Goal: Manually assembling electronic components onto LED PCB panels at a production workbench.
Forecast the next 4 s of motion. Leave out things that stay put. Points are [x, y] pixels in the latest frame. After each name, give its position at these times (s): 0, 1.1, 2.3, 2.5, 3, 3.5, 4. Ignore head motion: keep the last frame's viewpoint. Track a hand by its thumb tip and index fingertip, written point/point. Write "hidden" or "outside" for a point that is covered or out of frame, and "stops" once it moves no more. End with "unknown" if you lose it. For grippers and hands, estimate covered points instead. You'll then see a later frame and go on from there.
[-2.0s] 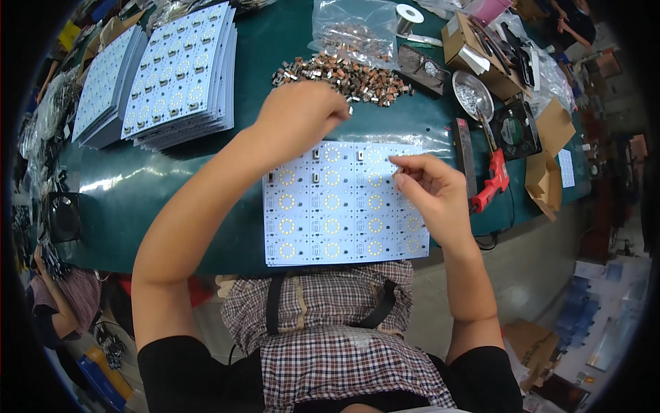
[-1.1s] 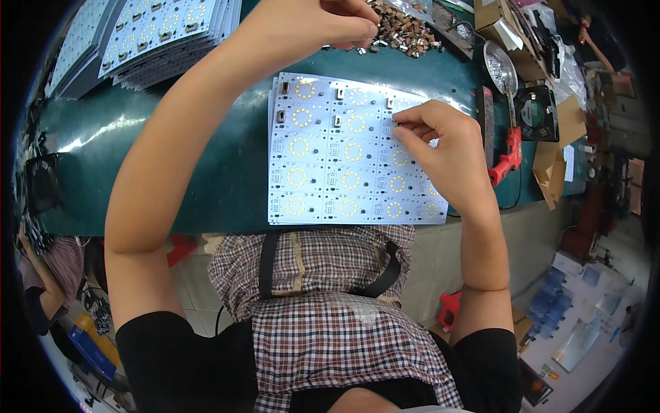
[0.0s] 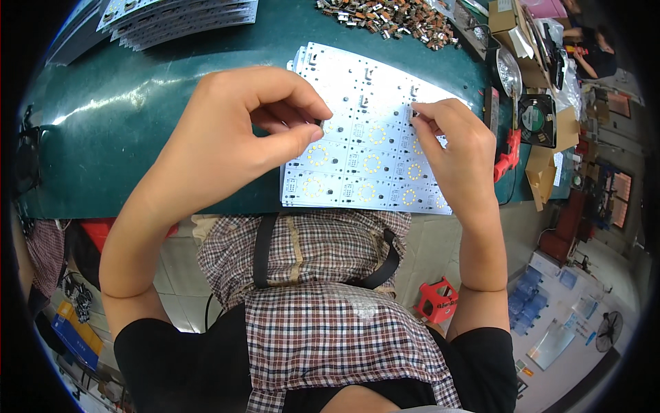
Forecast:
small metal slide switch: [321, 123] [301, 122] [286, 111] [283, 110] [280, 109] [292, 109] [265, 115]
small metal slide switch: hidden [426, 45] [421, 161] [419, 159] [420, 161] [418, 156] [414, 168]
left hand: [307, 134]/[318, 118] [290, 131]/[296, 119] [275, 120]/[278, 106] [270, 118]/[275, 103] [267, 118]/[274, 103] [278, 116]/[290, 109] [252, 122]/[256, 111]
right hand: [419, 122]/[418, 111] [426, 50]/[431, 43] [414, 169]/[417, 162] [412, 169]/[416, 162] [411, 168]/[416, 163] [407, 168]/[413, 162] [399, 177]/[406, 166]

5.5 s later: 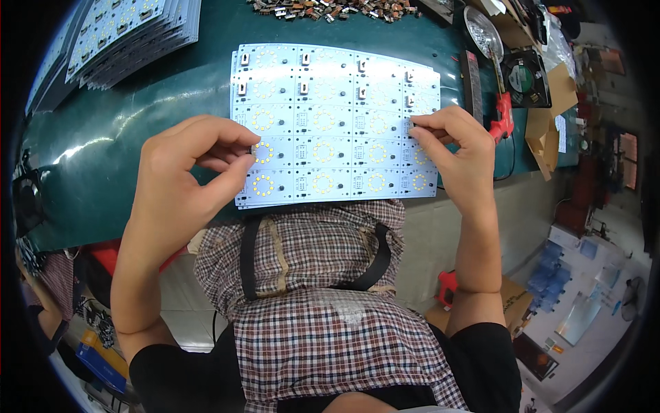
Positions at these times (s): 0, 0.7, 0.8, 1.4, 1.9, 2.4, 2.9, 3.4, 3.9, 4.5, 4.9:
small metal slide switch: [254, 149] [256, 153] [257, 153] [257, 153] [255, 151] [238, 127] [233, 123] [234, 120] [238, 117] [237, 130] [246, 133]
small metal slide switch: hidden hidden hidden hidden hidden [374, 18] [390, 17] [406, 66] [356, 168] [370, 159] [380, 141]
left hand: [240, 158]/[246, 137] [242, 164]/[250, 144] [242, 163]/[250, 144] [244, 163]/[252, 144] [240, 160]/[249, 141] [231, 138]/[235, 121] [225, 133]/[230, 120] [218, 130]/[227, 113] [221, 123]/[225, 117] [227, 136]/[224, 132] [263, 56]/[268, 46]
right hand: [416, 134]/[415, 122] [419, 134]/[420, 120] [418, 134]/[420, 120] [419, 134]/[418, 123] [422, 130]/[418, 119] [381, 21]/[385, 17] [392, 24]/[393, 16] [412, 74]/[412, 60] [372, 172]/[366, 163] [381, 165]/[375, 153] [388, 151]/[383, 134]

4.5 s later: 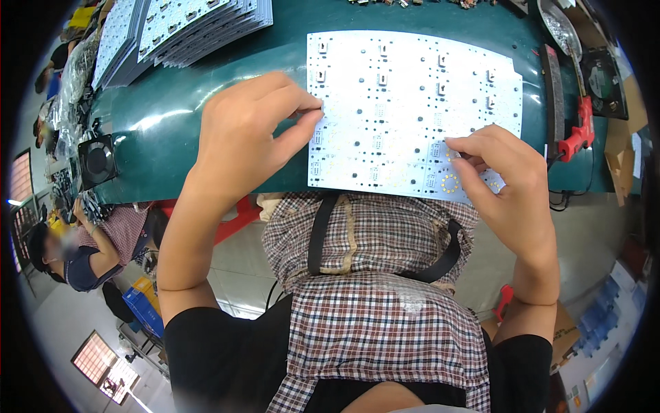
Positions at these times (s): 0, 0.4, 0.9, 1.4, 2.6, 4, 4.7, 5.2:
small metal slide switch: [451, 151] [462, 133] [461, 126] [458, 124] [456, 124] [431, 118] stops
small metal slide switch: hidden hidden hidden hidden [390, 99] [378, 112] [356, 106] [344, 105]
small metal slide switch: hidden hidden hidden hidden hidden hidden [507, 57] [495, 84]
left hand: [309, 114]/[306, 110] [343, 40]/[347, 30] [412, 6]/[411, 2] outside [366, 111]/[378, 89] [369, 119]/[375, 110] [351, 116]/[359, 101] [344, 115]/[352, 90]
right hand: [462, 159]/[456, 145] [470, 146]/[466, 126] [469, 140]/[466, 120] [467, 136]/[464, 119] [477, 131]/[474, 120] outside [508, 63]/[510, 55] [505, 92]/[497, 72]

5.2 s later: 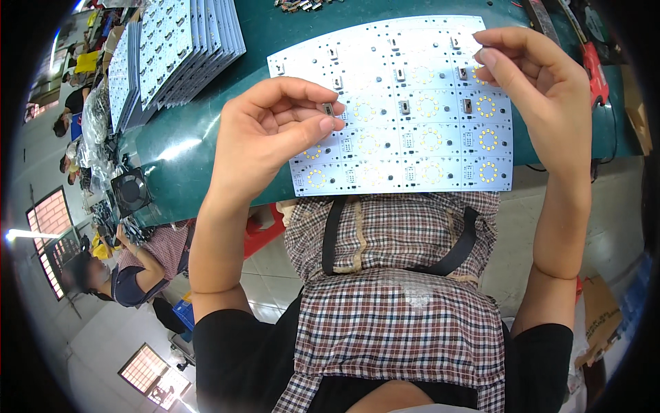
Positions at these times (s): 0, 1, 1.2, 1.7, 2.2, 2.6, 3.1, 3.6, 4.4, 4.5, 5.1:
small metal slide switch: [329, 108] [348, 110] [349, 108] [348, 107] [350, 107] [347, 107] [349, 113] stops
small metal slide switch: [480, 50] [498, 95] [498, 101] [497, 108] [489, 130] [467, 146] [470, 153] [506, 132] [492, 143] [486, 140] [482, 135]
left hand: [324, 121]/[328, 93] [334, 121]/[342, 103] [338, 121]/[340, 101] [336, 120]/[340, 99] [337, 117]/[341, 103] [340, 115]/[342, 102] [348, 111]/[346, 102] [324, 4]/[314, 2] outside outside outside
right hand: [492, 56]/[479, 36] [506, 98]/[496, 76] [504, 107]/[496, 85] [503, 115]/[495, 94] [496, 137]/[493, 117] [479, 153]/[475, 137] [488, 154]/[484, 138] [514, 138]/[505, 112] [507, 152]/[503, 127] [504, 147]/[499, 124] [505, 138]/[496, 118]

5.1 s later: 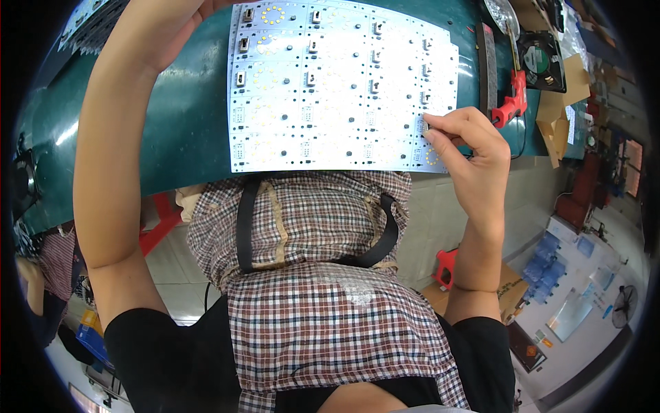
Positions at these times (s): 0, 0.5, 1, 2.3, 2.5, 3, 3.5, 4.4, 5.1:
small metal slide switch: hidden hidden [258, 61] [257, 113] [254, 121] [267, 115] [276, 118] [283, 114] [283, 113]
small metal slide switch: hidden hidden hidden hidden hidden hidden hidden [450, 18] [445, 77]
left hand: outside outside [245, 66]/[256, 42] [250, 124]/[254, 103] [245, 131]/[247, 112] [251, 125]/[262, 106] [260, 131]/[270, 110] [267, 120]/[280, 106] [269, 119]/[275, 107]
right hand: [429, 133]/[426, 114] [433, 132]/[429, 114] [437, 129]/[434, 115] outside outside outside outside [457, 16]/[460, 8] [450, 91]/[451, 70]

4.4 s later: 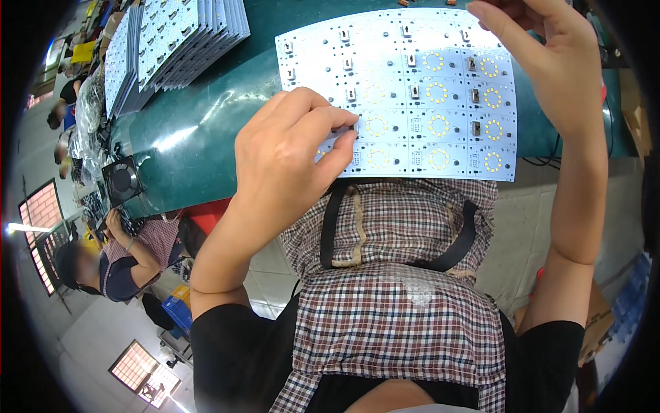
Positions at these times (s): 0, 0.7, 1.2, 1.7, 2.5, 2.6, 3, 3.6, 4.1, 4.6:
small metal slide switch: [352, 127] [350, 126] [352, 125] [350, 127] [355, 127] [360, 127] [368, 124] [375, 129] [375, 125] [376, 122]
small metal slide switch: [470, 5] [489, 70] [438, 155] [422, 166] [442, 156] [450, 152] [460, 144] [473, 140] [449, 171] [424, 172]
left hand: [340, 133]/[347, 120] [340, 133]/[341, 122] [338, 130]/[338, 119] [334, 133]/[337, 118] [345, 133]/[346, 121] [348, 133]/[348, 121] [357, 128]/[357, 121] [362, 131]/[362, 124] [366, 133]/[363, 123] [364, 124]/[360, 115]
right hand: [476, 1]/outside [498, 83]/[492, 60] [451, 166]/[446, 147] [437, 174]/[427, 158] [450, 166]/[438, 141] [452, 164]/[442, 139] [459, 158]/[456, 127] [474, 146]/[467, 127] [457, 172]/[452, 153] [436, 181]/[432, 167]

